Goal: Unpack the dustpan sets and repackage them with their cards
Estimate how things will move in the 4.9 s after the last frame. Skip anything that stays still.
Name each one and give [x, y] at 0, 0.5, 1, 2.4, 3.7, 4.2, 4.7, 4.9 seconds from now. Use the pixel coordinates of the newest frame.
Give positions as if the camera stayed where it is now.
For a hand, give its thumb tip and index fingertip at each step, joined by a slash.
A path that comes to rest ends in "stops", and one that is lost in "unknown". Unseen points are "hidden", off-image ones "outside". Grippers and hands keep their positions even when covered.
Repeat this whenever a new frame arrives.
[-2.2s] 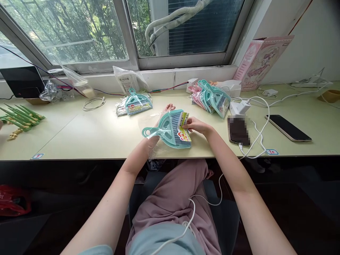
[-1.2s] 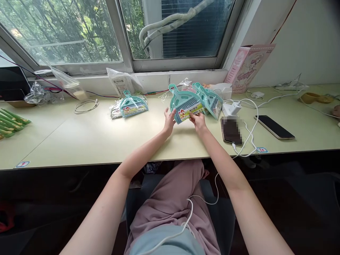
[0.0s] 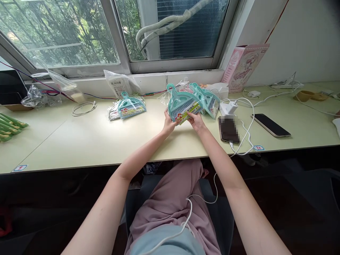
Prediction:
teal dustpan set in clear bag: [182, 105] [183, 107] [184, 107] [175, 115] [173, 114] [176, 113] [179, 108] [187, 103]
left hand: [184, 119]/[168, 106] [177, 118]/[180, 107] [177, 119]/[182, 111] [175, 117]/[176, 114] [173, 117]/[174, 116] [171, 121]/[178, 117] [178, 119]/[181, 113] [171, 109]/[160, 101]
right hand: [186, 111]/[190, 109] [183, 113]/[187, 111] [183, 112]/[188, 111] [175, 119]/[179, 116] [175, 119]/[178, 115] [177, 116]/[181, 114] [183, 113]/[186, 110] [189, 110]/[193, 109]

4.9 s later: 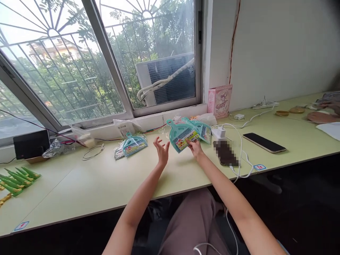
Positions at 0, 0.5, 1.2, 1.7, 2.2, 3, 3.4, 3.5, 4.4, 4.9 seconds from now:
teal dustpan set in clear bag: [182, 135] [184, 134] [179, 137] [180, 138] [179, 138] [178, 137] [181, 137] [184, 134] [177, 141] [178, 138]
left hand: [169, 141]/[159, 137] [184, 150]/[182, 148] [179, 147]/[176, 144] [181, 149]/[178, 144] [181, 148]/[179, 144] [179, 146]/[176, 144] [183, 150]/[183, 148] [187, 153]/[188, 152] [174, 144]/[175, 144] [174, 143]/[176, 143]
right hand: [185, 140]/[189, 138] [187, 139]/[190, 134] [183, 141]/[185, 139] [191, 134]/[188, 138] [187, 136]/[188, 138] [182, 141]/[185, 137] [183, 141]/[186, 137] [186, 139]/[189, 136] [180, 145]/[183, 142] [181, 144]/[183, 138]

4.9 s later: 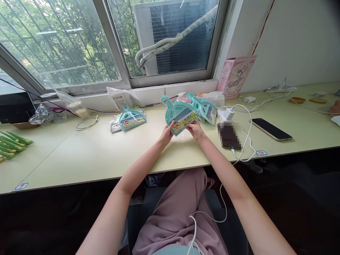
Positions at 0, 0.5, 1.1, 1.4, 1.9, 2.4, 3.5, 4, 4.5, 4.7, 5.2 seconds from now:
teal dustpan set in clear bag: [180, 116] [181, 116] [180, 117] [180, 117] [181, 116] [181, 117] [182, 117] [181, 118] [170, 119] [170, 120] [169, 122]
left hand: [175, 121]/[178, 121] [174, 119]/[178, 120] [176, 120]/[178, 121] [179, 124]/[179, 122] [180, 127]/[179, 123] [180, 128]/[179, 124] [180, 129]/[178, 125] [180, 128]/[178, 125] [165, 127]/[164, 123] stops
right hand: [182, 122]/[186, 117] [185, 120]/[187, 119] [183, 123]/[185, 119] [183, 122]/[186, 119] [184, 123]/[186, 121] [183, 124]/[186, 121] [187, 121]/[188, 121] [186, 120]/[187, 122] [193, 125]/[185, 118] [190, 125]/[184, 117] [186, 122]/[184, 124]

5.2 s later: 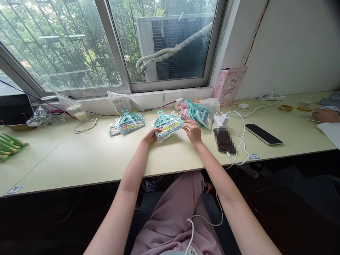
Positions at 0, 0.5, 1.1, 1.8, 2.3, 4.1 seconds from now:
teal dustpan set in clear bag: [168, 125] [170, 125] [173, 124] [174, 127] [179, 122] [179, 123]
left hand: [162, 130]/[163, 128] [165, 131]/[165, 129] [168, 132]/[167, 130] [170, 134]/[170, 130] [175, 136]/[176, 125] [172, 126]/[171, 126]
right hand: [184, 126]/[182, 128] [184, 126]/[182, 128] [187, 124]/[185, 126] [184, 127]/[184, 127] [191, 125]/[190, 125] [190, 123]/[189, 122]

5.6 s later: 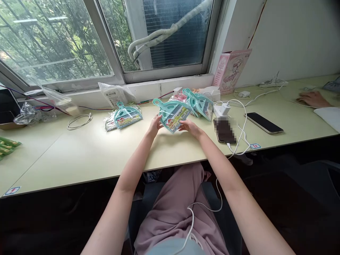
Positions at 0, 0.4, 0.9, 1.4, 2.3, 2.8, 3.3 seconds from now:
teal dustpan set in clear bag: [174, 115] [171, 112] [186, 102] [193, 103] [205, 105] hidden hidden
left hand: [162, 116]/[165, 115] [162, 116]/[157, 112] [162, 115]/[160, 113] [164, 119]/[165, 116] [167, 121]/[167, 118] [164, 120]/[166, 118] [136, 123]/[131, 116]
right hand: [178, 121]/[176, 122] [176, 121]/[173, 120] [188, 115]/[191, 109] unknown

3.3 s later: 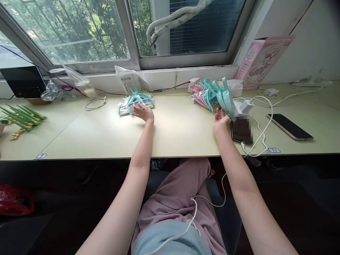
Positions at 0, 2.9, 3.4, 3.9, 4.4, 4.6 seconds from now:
teal dustpan set in clear bag: [140, 101] [146, 102] [150, 102] [154, 102] [176, 108] [174, 108]
left hand: [148, 109]/[143, 102] [143, 109]/[139, 107] unknown

